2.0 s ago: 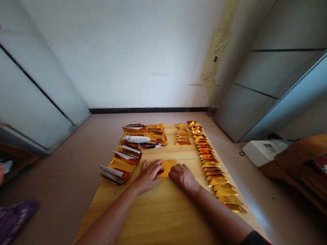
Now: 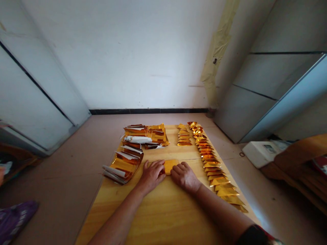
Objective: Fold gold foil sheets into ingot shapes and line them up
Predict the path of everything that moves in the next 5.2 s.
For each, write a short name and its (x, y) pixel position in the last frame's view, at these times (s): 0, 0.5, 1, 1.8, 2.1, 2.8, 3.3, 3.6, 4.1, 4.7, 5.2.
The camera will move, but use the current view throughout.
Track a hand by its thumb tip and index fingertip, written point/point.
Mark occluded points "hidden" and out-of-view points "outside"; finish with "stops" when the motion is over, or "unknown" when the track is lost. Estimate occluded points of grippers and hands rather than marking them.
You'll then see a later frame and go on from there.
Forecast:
left hand: (163, 175)/(164, 173) (163, 173)/(164, 174) (164, 165)/(164, 166) (164, 163)/(165, 163) (164, 164)/(164, 162) (163, 164)/(163, 166) (162, 168)/(163, 166) (162, 168)/(164, 166) (161, 168)/(163, 166) (160, 168)/(163, 166) (158, 169)/(163, 166)
right hand: (172, 173)/(174, 176) (173, 171)/(172, 173) (175, 165)/(174, 161) (176, 165)/(176, 163) (176, 165)/(176, 165) (175, 165)/(176, 167) (180, 167)/(177, 167) (179, 165)/(176, 166) (171, 167)/(168, 168) (170, 169)/(169, 168) (177, 169)/(174, 169)

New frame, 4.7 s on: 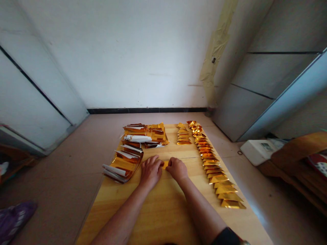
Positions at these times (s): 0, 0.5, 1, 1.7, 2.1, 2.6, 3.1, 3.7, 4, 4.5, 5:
left hand: (160, 167)/(163, 165) (158, 168)/(163, 165) (158, 168)/(163, 161) (159, 168)/(163, 162) (158, 170)/(162, 171) (163, 172)/(164, 170) (161, 171)/(163, 174) (162, 172)/(165, 173) (162, 169)/(164, 171) (162, 168)/(163, 171) (160, 170)/(162, 173)
right hand: (170, 167)/(169, 166) (176, 167)/(174, 167) (180, 166)/(178, 160) (179, 166)/(177, 164) (179, 168)/(176, 170) (180, 169)/(175, 168) (174, 173)/(170, 171) (177, 171)/(175, 171) (178, 168)/(177, 170) stops

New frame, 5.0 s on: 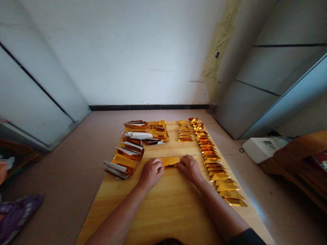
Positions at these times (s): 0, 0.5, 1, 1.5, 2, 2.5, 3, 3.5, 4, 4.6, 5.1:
left hand: (161, 167)/(163, 170) (160, 166)/(160, 169) (161, 166)/(160, 167) (166, 168)/(166, 172) (166, 173)/(168, 170) (165, 173)/(168, 170) (162, 176)/(165, 172) stops
right hand: (179, 164)/(180, 166) (180, 164)/(181, 166) (181, 163)/(182, 165) (177, 165)/(177, 166) (184, 162)/(181, 164) (174, 164)/(171, 165) (168, 167)/(172, 165) (175, 168)/(174, 165) (186, 166)/(183, 166) (170, 164)/(169, 163) (184, 162)/(182, 162)

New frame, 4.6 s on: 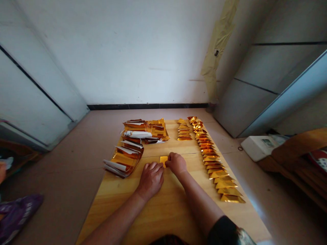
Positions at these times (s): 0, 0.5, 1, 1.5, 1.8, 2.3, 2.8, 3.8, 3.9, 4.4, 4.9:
left hand: (162, 172)/(165, 171) (162, 172)/(165, 171) (163, 172)/(167, 169) (161, 171)/(168, 160) (160, 171)/(167, 158) (160, 172)/(168, 161) (160, 171)/(166, 164) (162, 173)/(166, 172) (161, 174)/(166, 172) (162, 174)/(168, 169) (158, 173)/(164, 164)
right hand: (170, 163)/(169, 162) (183, 161)/(182, 161) (180, 161)/(175, 155) (176, 160)/(174, 161) (174, 161)/(174, 162) (173, 162)/(170, 159) (173, 164)/(169, 158) (176, 163)/(171, 154) (176, 163)/(171, 152) (169, 165)/(169, 166) (170, 169)/(168, 168)

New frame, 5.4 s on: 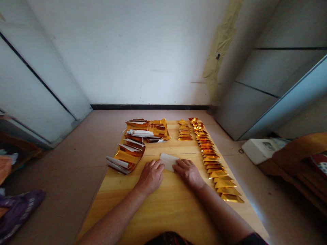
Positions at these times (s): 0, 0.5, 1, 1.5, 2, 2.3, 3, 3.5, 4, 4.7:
left hand: (160, 172)/(165, 168) (163, 170)/(168, 165) (165, 166)/(167, 165) (164, 168)/(170, 165) (168, 174)/(173, 163) (169, 174)/(173, 163) (173, 175)/(175, 162) (176, 175)/(175, 162) (176, 175)/(177, 162) (176, 171)/(180, 161)
right hand: (176, 172)/(172, 168) (178, 165)/(174, 165) (183, 165)/(179, 165) (182, 166)/(177, 166) (182, 170)/(176, 168) (181, 172)/(175, 167) (178, 174)/(175, 169) (177, 174)/(174, 169) (178, 174)/(174, 167) (180, 174)/(175, 170)

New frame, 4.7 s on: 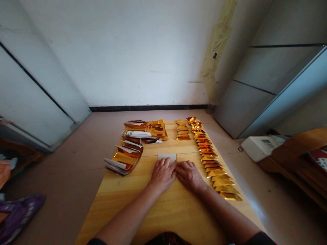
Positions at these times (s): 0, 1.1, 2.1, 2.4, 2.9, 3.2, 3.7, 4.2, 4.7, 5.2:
gold foil sheet with white back: (168, 158) (167, 159) (168, 159) (169, 160) (169, 160) (169, 162) (168, 163) stops
left hand: (174, 171)/(178, 161) (167, 180)/(170, 166) (162, 173)/(166, 165) (161, 173)/(166, 165) (161, 173)/(165, 165) (160, 174)/(162, 168) (153, 170)/(158, 166) (167, 177)/(169, 167) (168, 179)/(169, 167) (168, 180)/(169, 168)
right hand: (178, 173)/(173, 169) (177, 169)/(171, 165) (176, 161)/(173, 161) (178, 160)/(175, 160) (179, 164)/(173, 160) (178, 163)/(175, 164) (174, 167)/(174, 168) (176, 168)/(173, 167) (176, 170)/(171, 166) (172, 160)/(171, 152)

